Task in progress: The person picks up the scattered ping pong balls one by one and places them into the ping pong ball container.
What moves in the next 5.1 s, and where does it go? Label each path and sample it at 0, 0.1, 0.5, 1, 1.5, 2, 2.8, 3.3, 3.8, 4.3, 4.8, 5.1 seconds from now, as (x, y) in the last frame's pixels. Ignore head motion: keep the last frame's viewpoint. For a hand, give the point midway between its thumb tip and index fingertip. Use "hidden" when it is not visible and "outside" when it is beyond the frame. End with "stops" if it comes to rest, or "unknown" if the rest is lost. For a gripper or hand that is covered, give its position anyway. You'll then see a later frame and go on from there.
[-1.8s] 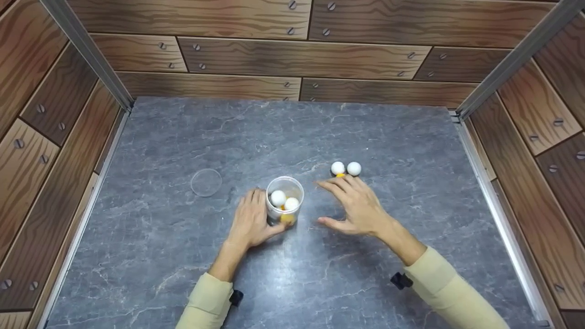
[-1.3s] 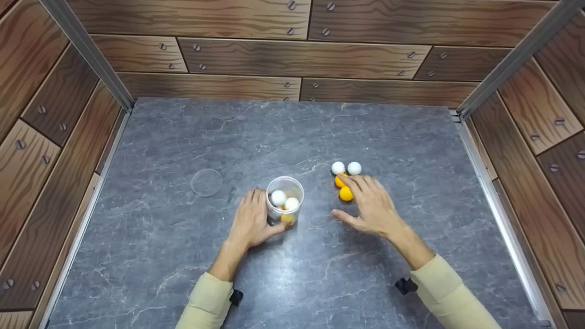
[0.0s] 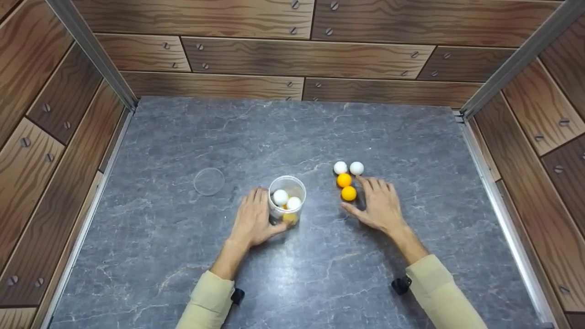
orange ping pong ball: (348, 194) (348, 194) (348, 194) (348, 194) (348, 194) (347, 195) (344, 192) (339, 190) (333, 187) (325, 183) (309, 184) (299, 187)
right hand: (357, 194) (357, 195) (356, 196) (355, 194) (355, 196) (354, 197) (350, 196) (345, 194) (339, 192) (332, 187) (317, 188) (307, 191)

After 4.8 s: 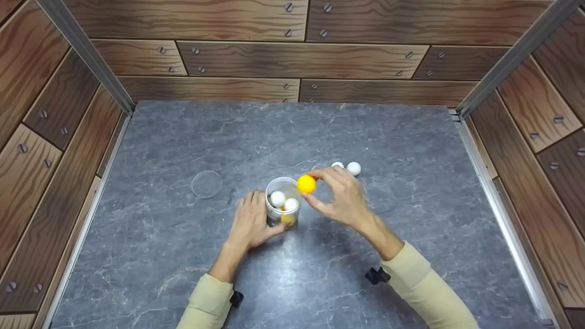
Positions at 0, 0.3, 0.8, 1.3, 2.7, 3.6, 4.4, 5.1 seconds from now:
orange ping pong ball: (306, 185) (296, 188) (287, 192) (285, 193) (280, 213) stops
right hand: (314, 189) (304, 192) (295, 196) (292, 198) (305, 195) (341, 178) (359, 170) (361, 169)

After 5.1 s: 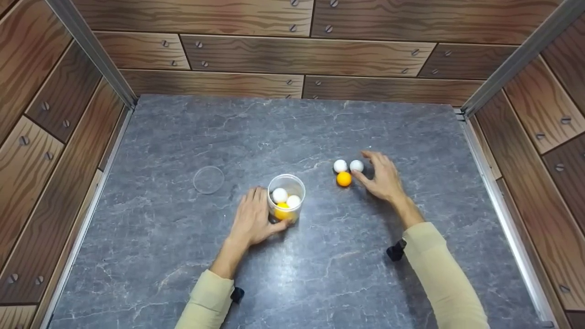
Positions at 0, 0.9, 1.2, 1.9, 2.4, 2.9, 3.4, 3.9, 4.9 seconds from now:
white ping pong ball: (356, 166) (356, 167) (357, 167) (359, 167) (362, 165) (362, 166) (357, 165) (347, 166) (323, 172)
right hand: (364, 167) (363, 170) (362, 170) (363, 171) (366, 170) (366, 171) (361, 170) (352, 170) (329, 177)

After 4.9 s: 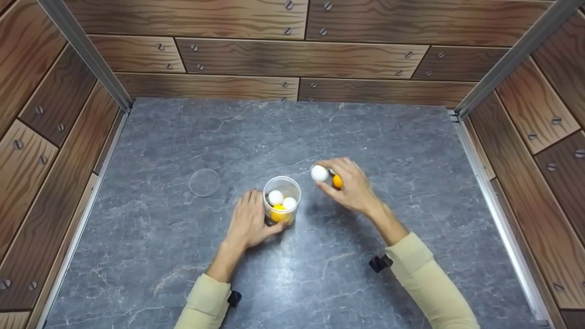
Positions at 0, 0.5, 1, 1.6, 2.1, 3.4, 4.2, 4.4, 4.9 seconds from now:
white ping pong ball: (319, 174) (306, 178) (296, 182) (286, 188) (281, 190) (274, 199) stops
right hand: (324, 178) (313, 183) (302, 187) (293, 193) (289, 195) (295, 191) (323, 182) (329, 180) (341, 175)

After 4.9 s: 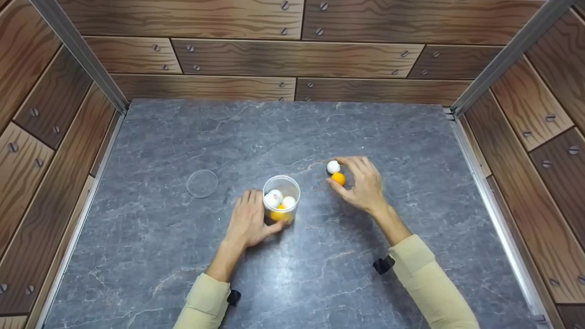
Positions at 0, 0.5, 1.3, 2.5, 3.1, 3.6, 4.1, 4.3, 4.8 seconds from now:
orange ping pong ball: (337, 179) (337, 179) (337, 179) (336, 181) (335, 184) (333, 185) (328, 178) (327, 176) (320, 175)
right hand: (339, 174) (343, 177) (345, 182) (344, 185) (343, 188) (341, 190) (336, 184) (335, 182) (329, 181)

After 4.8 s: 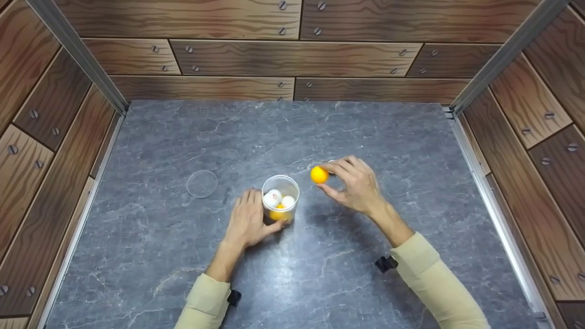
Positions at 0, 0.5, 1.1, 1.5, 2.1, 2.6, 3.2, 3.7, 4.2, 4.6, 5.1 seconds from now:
orange ping pong ball: (319, 175) (306, 179) (289, 183) (285, 186) (288, 201) stops
right hand: (328, 180) (313, 185) (297, 189) (294, 191) (294, 190) (300, 188) (316, 179) (326, 172) (333, 171) stops

